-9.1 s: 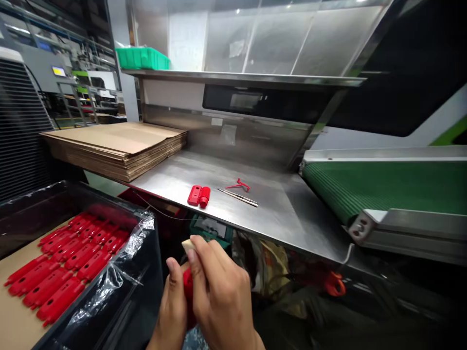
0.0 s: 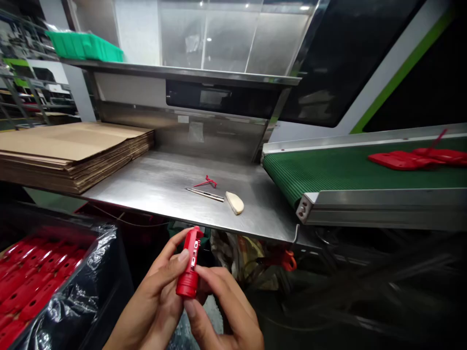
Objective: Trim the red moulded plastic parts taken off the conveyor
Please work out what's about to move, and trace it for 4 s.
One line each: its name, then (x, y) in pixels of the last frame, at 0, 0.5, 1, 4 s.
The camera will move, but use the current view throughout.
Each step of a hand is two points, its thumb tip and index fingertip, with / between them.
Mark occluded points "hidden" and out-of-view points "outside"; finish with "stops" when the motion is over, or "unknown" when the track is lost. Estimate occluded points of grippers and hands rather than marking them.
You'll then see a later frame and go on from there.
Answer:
red moulded plastic housing: (190, 262) (191, 259) (202, 269) hidden
left hand: (187, 252)/(190, 230) (194, 284)/(159, 221) (179, 289)/(175, 238) unknown
right hand: (191, 302)/(196, 270) (201, 304)/(216, 268) (230, 266)/(225, 243) (235, 197)/(240, 196)

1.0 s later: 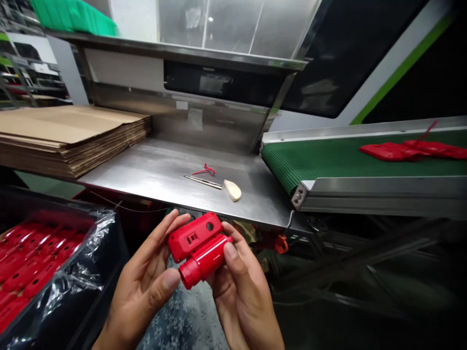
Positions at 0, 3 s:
right hand: (227, 243)/(222, 224) (233, 185)/(237, 184)

